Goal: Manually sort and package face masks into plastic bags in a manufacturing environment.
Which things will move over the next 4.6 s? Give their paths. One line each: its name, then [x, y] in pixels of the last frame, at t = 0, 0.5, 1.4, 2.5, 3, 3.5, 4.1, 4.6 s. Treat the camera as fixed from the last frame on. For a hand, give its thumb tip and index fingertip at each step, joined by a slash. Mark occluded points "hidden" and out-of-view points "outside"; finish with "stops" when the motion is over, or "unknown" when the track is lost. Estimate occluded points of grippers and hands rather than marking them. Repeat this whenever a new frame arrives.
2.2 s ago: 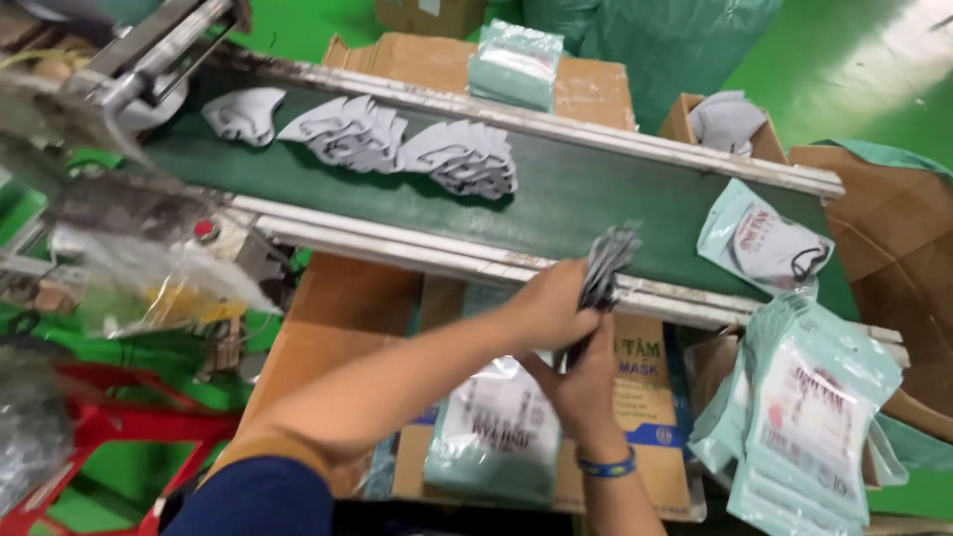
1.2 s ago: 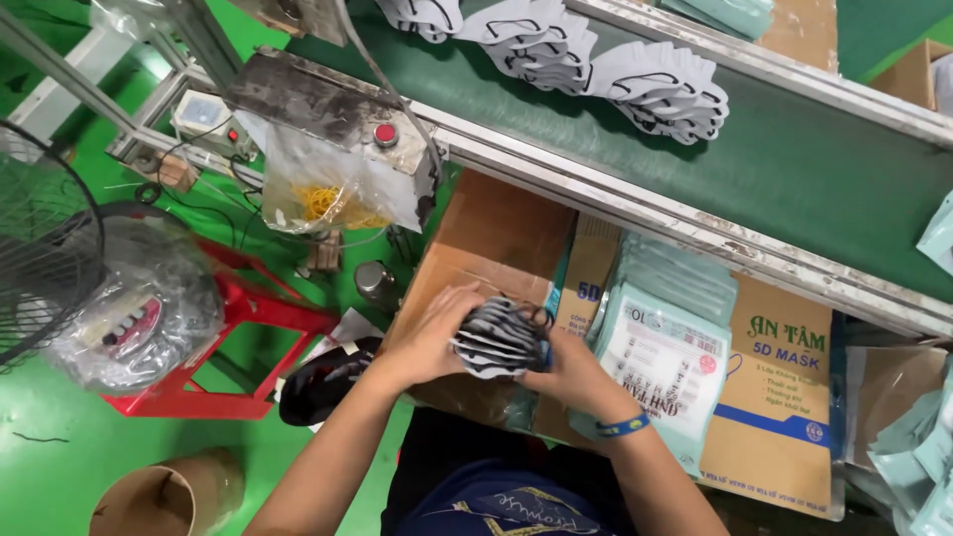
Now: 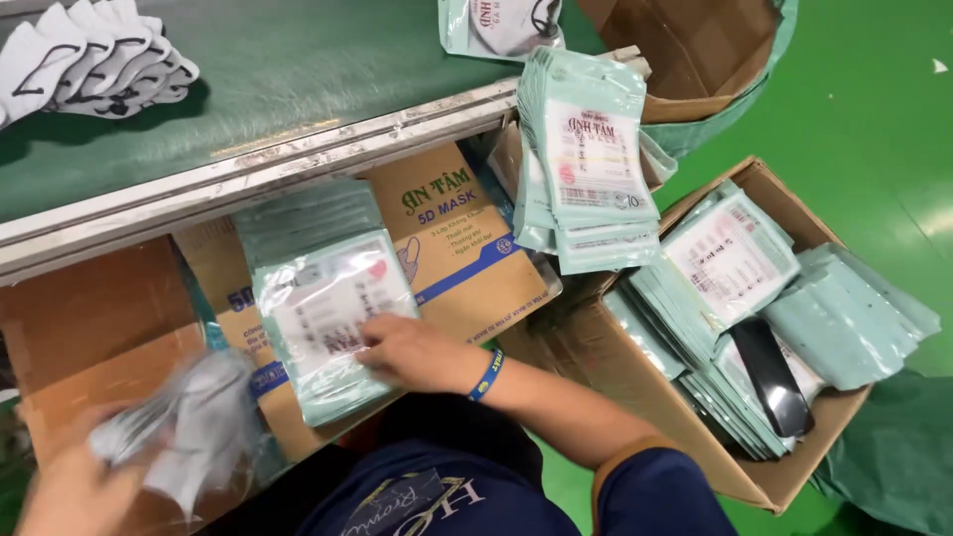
stack of gray face masks: [182, 429] [450, 427] [365, 345] [457, 352] [454, 236] outside stops
stack of gray face masks: [97, 63] [97, 63] [97, 63] [97, 63] [97, 63] [130, 61] [298, 187] [103, 429]
mint green plastic mask bag: [337, 320] [358, 307] [379, 278] [437, 350] [443, 215] outside stops
left hand: [160, 456]/[147, 412] [397, 453]/[391, 437] [289, 394]/[297, 372] [342, 400]/[322, 364] [357, 175]/[345, 178] [184, 126]/[173, 41] [310, 227]/[281, 166] [160, 465]/[67, 375]
right hand: [373, 392]/[355, 377] [404, 364]/[389, 351] [329, 346]/[309, 319] [400, 353]/[385, 343] [476, 251]/[459, 222] [448, 261]/[435, 211] [338, 245]/[338, 198] [208, 433]/[144, 364]

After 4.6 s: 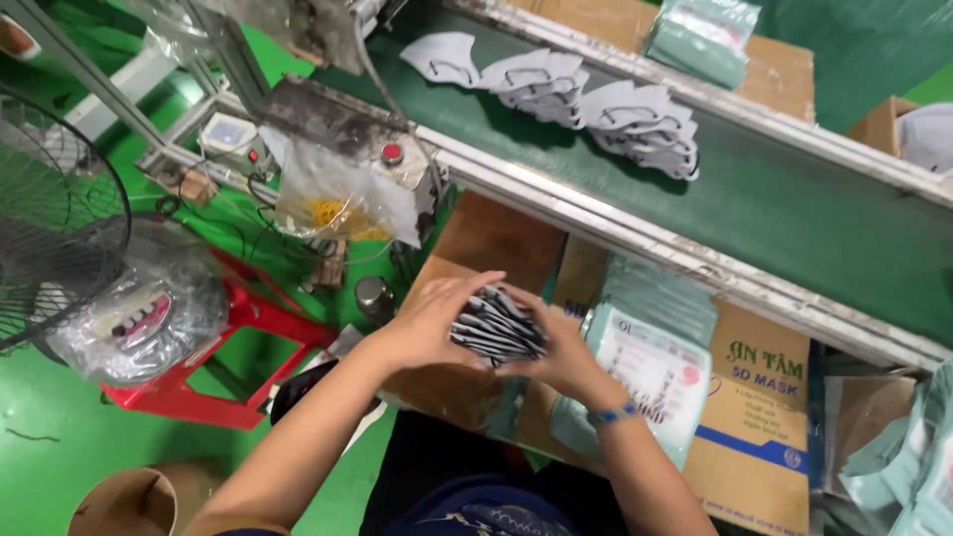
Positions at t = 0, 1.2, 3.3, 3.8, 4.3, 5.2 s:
stack of gray face masks: [496, 325] [496, 360] hidden [934, 317] [898, 272] [898, 272]
stack of gray face masks: [642, 128] [642, 128] [642, 128] [642, 128] [623, 120] [522, 307]
mint green plastic mask bag: [637, 387] [638, 397] outside [911, 302] [884, 266] [884, 266]
left hand: [480, 368]/[499, 277] [497, 379]/[492, 335] unknown
right hand: [503, 373]/[515, 301] [646, 458]/[641, 438] [666, 511]/[668, 495] [882, 523]/[912, 504] [742, 385]/[739, 377] [529, 361]/[547, 293]

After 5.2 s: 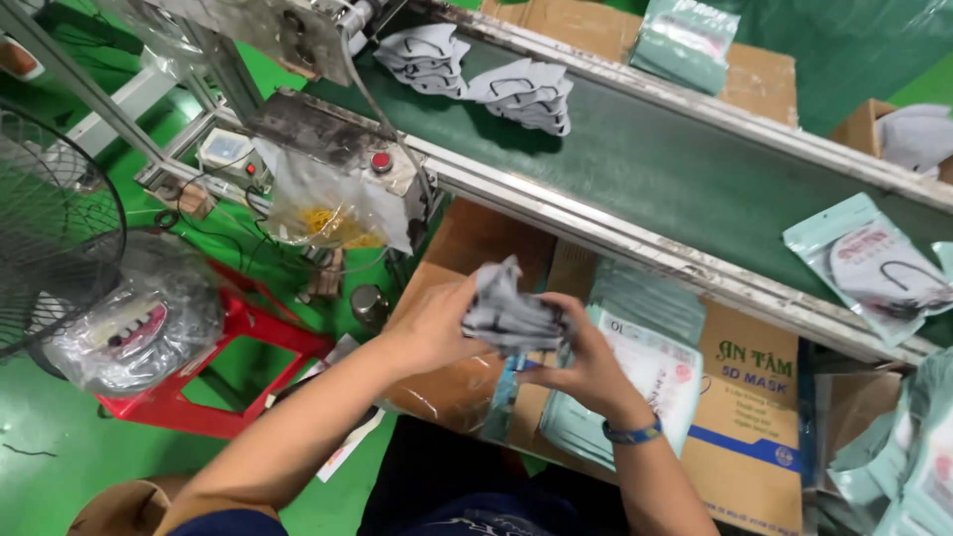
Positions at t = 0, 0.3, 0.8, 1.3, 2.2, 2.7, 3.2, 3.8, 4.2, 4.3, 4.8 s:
stack of gray face masks: [511, 313] [481, 338] [479, 365] [496, 331] [591, 519] [605, 466] [593, 374] [638, 507] [645, 499] [657, 497] [891, 257]
stack of gray face masks: [523, 94] [523, 94] [523, 94] [523, 94] [523, 94] [523, 94] [523, 94] [523, 94] [523, 94] [523, 94] [631, 130]
mint green plastic mask bag: [637, 380] [637, 380] [637, 380] [637, 380] [638, 384] [643, 390] [649, 369] [637, 494] [647, 490] [663, 488] [875, 251]
left hand: [493, 351]/[507, 272] [476, 375]/[483, 308] [471, 362]/[476, 336] [485, 353]/[485, 318] [563, 506]/[580, 491] [568, 449]/[587, 437] [588, 382]/[598, 367] [616, 495]/[624, 485] [624, 458]/[620, 450] [656, 453]/[635, 440] [614, 161]/[654, 124]
right hand: [519, 366]/[536, 298] [493, 371]/[498, 328] [496, 395]/[497, 335] [498, 368]/[499, 340] [639, 442]/[640, 423] [656, 406]/[639, 391] [588, 401]/[609, 357] [639, 484]/[630, 475] [669, 476]/[662, 468] [690, 467]/[684, 455] [860, 483]/[873, 474]

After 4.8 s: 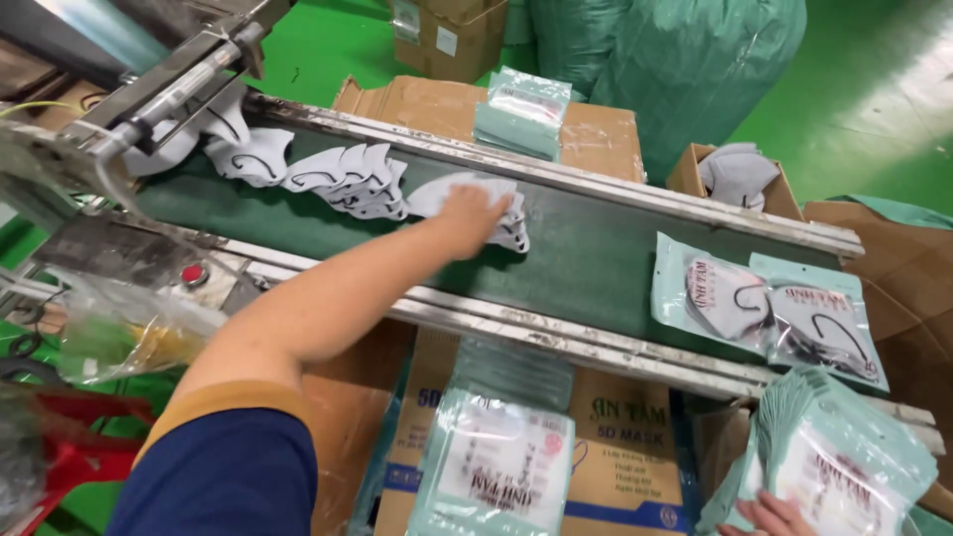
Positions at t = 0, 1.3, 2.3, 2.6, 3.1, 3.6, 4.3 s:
stack of gray face masks: [474, 211] [311, 458] [346, 507] [377, 496] [327, 452] outside [467, 473]
mint green plastic mask bag: [494, 466] [494, 466] [494, 466] [494, 466] [494, 466] [520, 466] [529, 480]
left hand: [481, 234]/[509, 196] [321, 518]/[312, 395] [340, 495]/[342, 459] [349, 518]/[350, 471] [323, 474]/[318, 450] outside [468, 487]/[473, 463]
right hand: [781, 523]/[790, 511] [338, 497]/[363, 392] [365, 528]/[359, 467] [381, 514]/[360, 495] outside/[521, 516] [524, 519]/[525, 488] [462, 523]/[477, 463]

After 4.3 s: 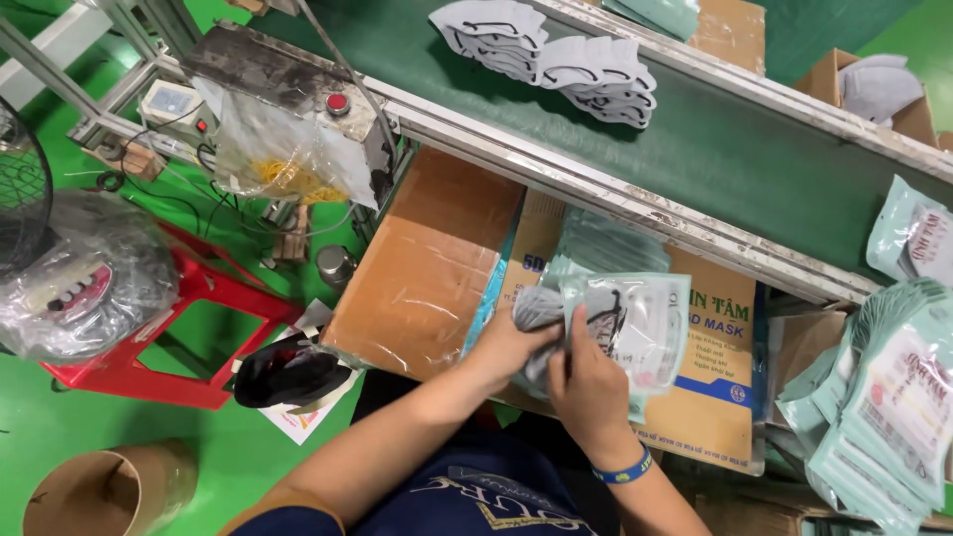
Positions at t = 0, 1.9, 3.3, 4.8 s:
stack of gray face masks: [558, 320] [805, 172] stops
stack of gray face masks: [599, 79] [576, 75] [427, 263] [442, 319]
mint green plastic mask bag: [618, 331] [791, 165] stops
left hand: [560, 331]/[564, 314] [588, 98]/[598, 83] [426, 293]/[424, 242] [428, 312]/[436, 289]
right hand: [558, 354]/[581, 307] [722, 337]/[727, 325] [456, 325]/[492, 224] [569, 377]/[565, 362]

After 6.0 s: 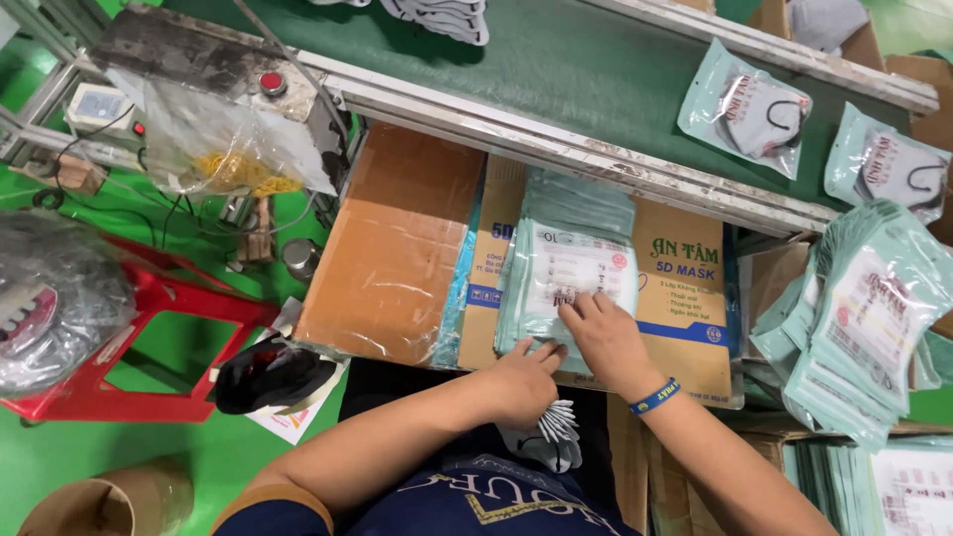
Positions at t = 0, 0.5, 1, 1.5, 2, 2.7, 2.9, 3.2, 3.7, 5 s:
stack of gray face masks: [549, 435] [522, 329] [537, 298] [567, 399] [555, 389] [662, 299] [759, 130] [732, 101] stops
stack of gray face masks: [436, 16] [436, 16] [436, 16] [436, 16] [436, 16] [436, 16] [436, 16] [548, 45] [631, 64] [390, 282]
mint green plastic mask bag: [573, 286] [602, 303] [597, 313] [563, 390] [558, 370] [676, 278] [746, 113] [719, 99] stops
left hand: [527, 411]/[534, 400] [505, 323]/[515, 309] [526, 292]/[530, 279] [561, 381]/[559, 363] [548, 341]/[544, 330] [659, 223]/[636, 220] [679, 60]/[685, 6] [538, 69]/[568, 51] [601, 128]/[589, 85] [396, 309]/[379, 242]
right hand: [582, 332]/[570, 311] [585, 319]/[567, 310] [519, 332]/[534, 282] [569, 366]/[571, 299] [575, 342]/[565, 328] [787, 308]/[814, 271] [812, 299]/[847, 281] [723, 273]/[726, 263] [570, 164]/[605, 115] [403, 311]/[410, 260]

